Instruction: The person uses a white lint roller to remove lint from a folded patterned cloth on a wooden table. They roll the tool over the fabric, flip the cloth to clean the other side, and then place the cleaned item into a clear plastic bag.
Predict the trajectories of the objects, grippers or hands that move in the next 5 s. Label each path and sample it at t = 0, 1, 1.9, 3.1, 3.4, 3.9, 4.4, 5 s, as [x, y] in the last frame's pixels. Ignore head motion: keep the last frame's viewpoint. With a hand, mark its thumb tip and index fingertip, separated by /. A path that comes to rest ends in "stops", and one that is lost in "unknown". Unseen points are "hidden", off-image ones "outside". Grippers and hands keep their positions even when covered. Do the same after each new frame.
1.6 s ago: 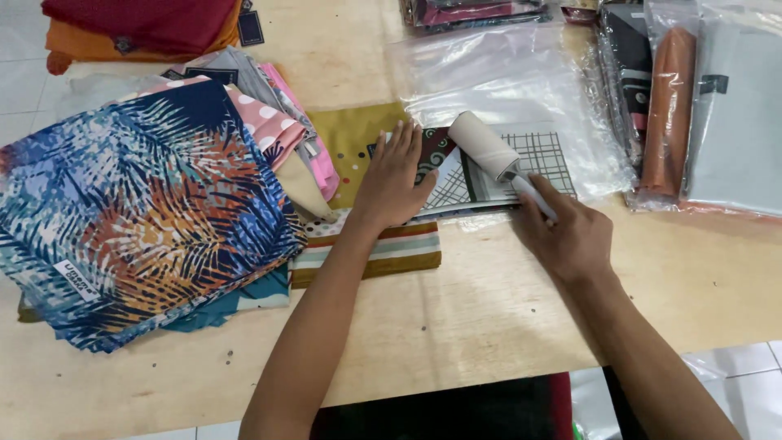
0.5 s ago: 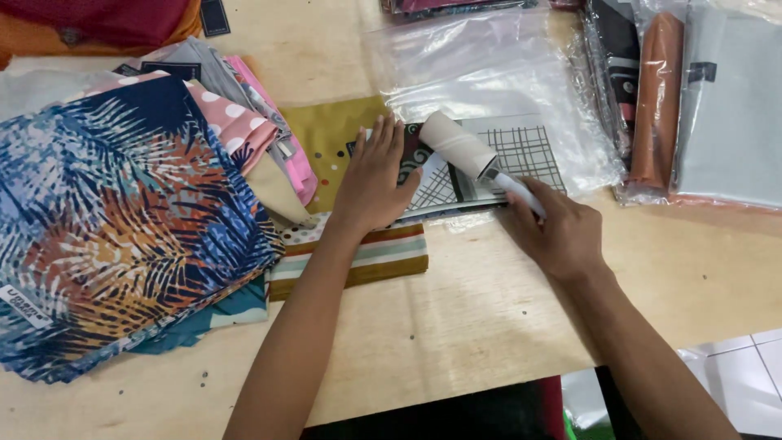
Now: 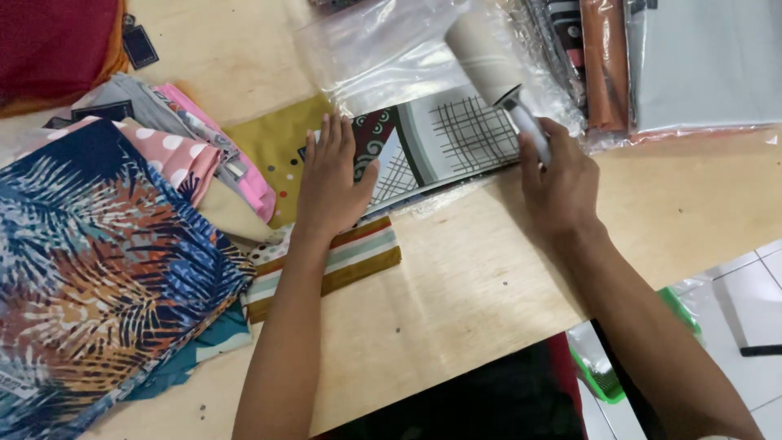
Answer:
white lint roller: [496, 78] [517, 82] [627, 51] [387, 124] [266, 174] [274, 172] stops
left hand: [377, 161]/[350, 118] [384, 160]/[351, 117] [525, 167]/[532, 136] [337, 250]/[357, 224] [342, 264]/[351, 212] [360, 221]/[373, 199] [388, 227]/[390, 213] [391, 231]/[398, 216]
right hand: [522, 137]/[540, 121] [539, 128]/[557, 135] [593, 117]/[569, 124] [394, 178]/[382, 208] [301, 186]/[295, 200] [506, 87]/[514, 96] [503, 136]/[525, 139] [510, 137]/[515, 132]

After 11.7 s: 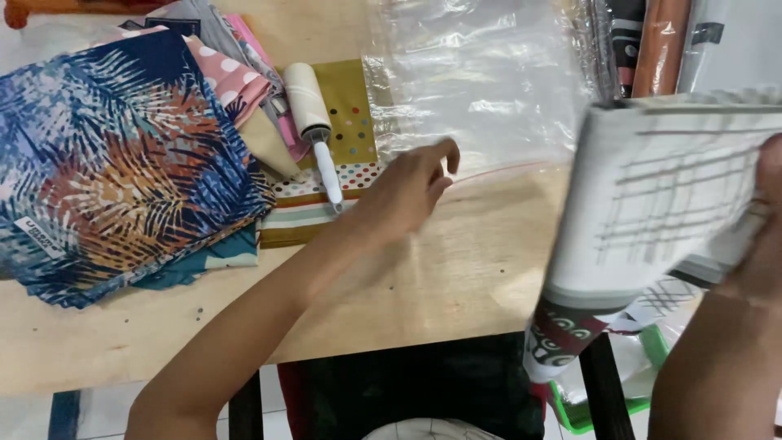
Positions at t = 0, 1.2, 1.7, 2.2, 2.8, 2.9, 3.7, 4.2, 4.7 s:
folded gray grid-patterned cloth: [641, 226] [484, 237] [472, 253] [468, 202] [465, 202] [467, 201] [444, 173] [438, 162] [476, 164]
clear plastic zip bag: [477, 86] [470, 70] [478, 74] [482, 73] [410, 104] [408, 99] [447, 104] [439, 103] [491, 143]
left hand: [432, 185]/[447, 179] [398, 154]/[464, 103] [443, 157]/[485, 138] [411, 179]/[442, 128] [469, 184]/[497, 122] [473, 179]/[504, 128] [544, 222]/[572, 223] [415, 212]/[410, 162] [444, 267]/[436, 206]
right hand: [746, 150]/[725, 156] [499, 153]/[503, 172] [452, 156]/[459, 172] [466, 132]/[478, 123] [482, 130]/[486, 113] [478, 132]/[483, 112] [432, 107]/[434, 93] [433, 65]/[433, 84] [469, 86]/[481, 68]

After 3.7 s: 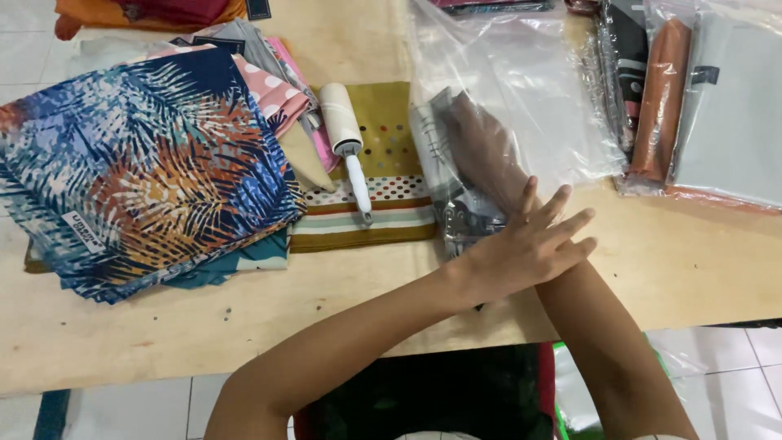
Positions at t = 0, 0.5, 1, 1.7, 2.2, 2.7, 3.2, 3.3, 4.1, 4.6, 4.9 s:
folded gray grid-patterned cloth: [458, 189] [461, 176] [492, 181] [493, 162] [493, 167] [494, 168] [479, 167] [475, 167] [462, 162] [465, 161] [499, 146]
clear plastic zip bag: [477, 122] [468, 121] [518, 158] [517, 159] [518, 157] [510, 160] [497, 170] [494, 172] [491, 169] [493, 169] [507, 162]
left hand: [564, 232]/[591, 233] [439, 221]/[438, 173] [469, 272]/[465, 214] [478, 279]/[490, 239] [476, 275]/[486, 223] [473, 274]/[487, 222] [473, 272]/[486, 218] [472, 272]/[484, 216] [470, 272]/[479, 213] [467, 277]/[478, 217] [468, 281]/[479, 219]
right hand: [450, 127]/[451, 115] [461, 88]/[459, 105] [488, 109]/[498, 94] [524, 70]/[510, 99] [499, 117]/[520, 92] [479, 121]/[494, 107] [439, 129]/[457, 128] [427, 135]/[447, 138] [449, 152]/[423, 134] [492, 141]/[497, 123] [503, 131]/[509, 102]

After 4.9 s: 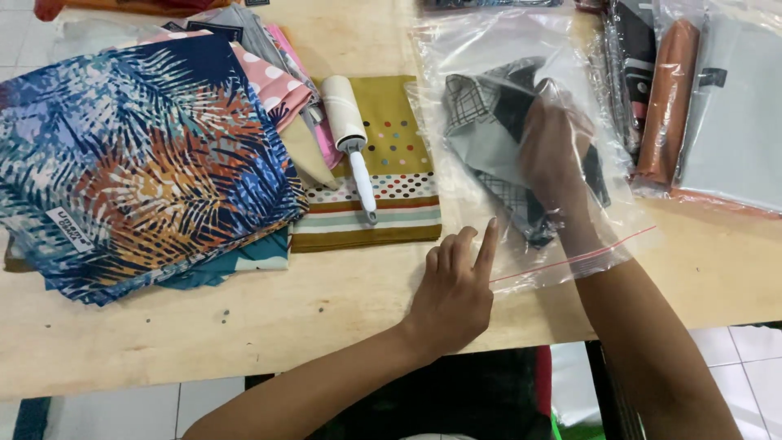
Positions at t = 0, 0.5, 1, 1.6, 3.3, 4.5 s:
folded gray grid-patterned cloth: [513, 147] [514, 156] [515, 158] [494, 168] [483, 157] [485, 158]
clear plastic zip bag: [525, 165] [530, 171] [523, 180] [511, 182] [497, 178] [495, 181]
left hand: [481, 286]/[496, 223] [482, 288]/[505, 226] [493, 284]/[512, 228] [496, 283]/[514, 227] [505, 291]/[511, 234] [498, 302]/[517, 271]
right hand: [517, 132]/[524, 102] [497, 141]/[519, 114] [473, 199]/[474, 182] [469, 142]/[466, 122] [451, 108]/[414, 104] [462, 269]/[446, 226]

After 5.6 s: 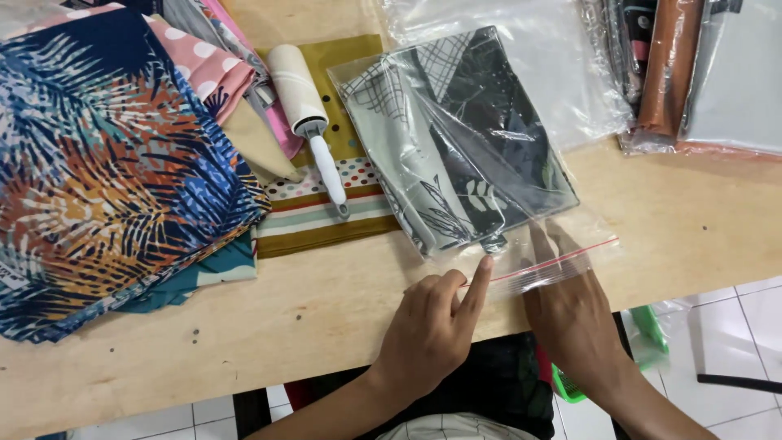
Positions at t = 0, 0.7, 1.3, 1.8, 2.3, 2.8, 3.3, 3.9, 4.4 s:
folded gray grid-patterned cloth: [457, 142] [448, 138] [450, 137] [452, 136] [448, 140] [448, 139] [456, 141] [491, 145] [490, 147]
clear plastic zip bag: [470, 163] [447, 168] [455, 166] [463, 166] [459, 171] [458, 169] [465, 172] [494, 170] [490, 168]
left hand: [450, 288]/[486, 263] [485, 349]/[485, 332] [515, 254]/[491, 202] [531, 245]/[514, 200] [538, 242]/[527, 191] [512, 234]/[522, 210] [555, 217]/[546, 204] [554, 255]/[558, 209] [445, 257]/[446, 219]
right hand: [527, 275]/[530, 232] [536, 269]/[535, 246] [558, 255]/[551, 238] [558, 258]/[559, 227] [561, 269]/[557, 216] [560, 249]/[570, 212] [567, 267]/[559, 227] [596, 263]/[583, 221] [581, 243]/[585, 224]

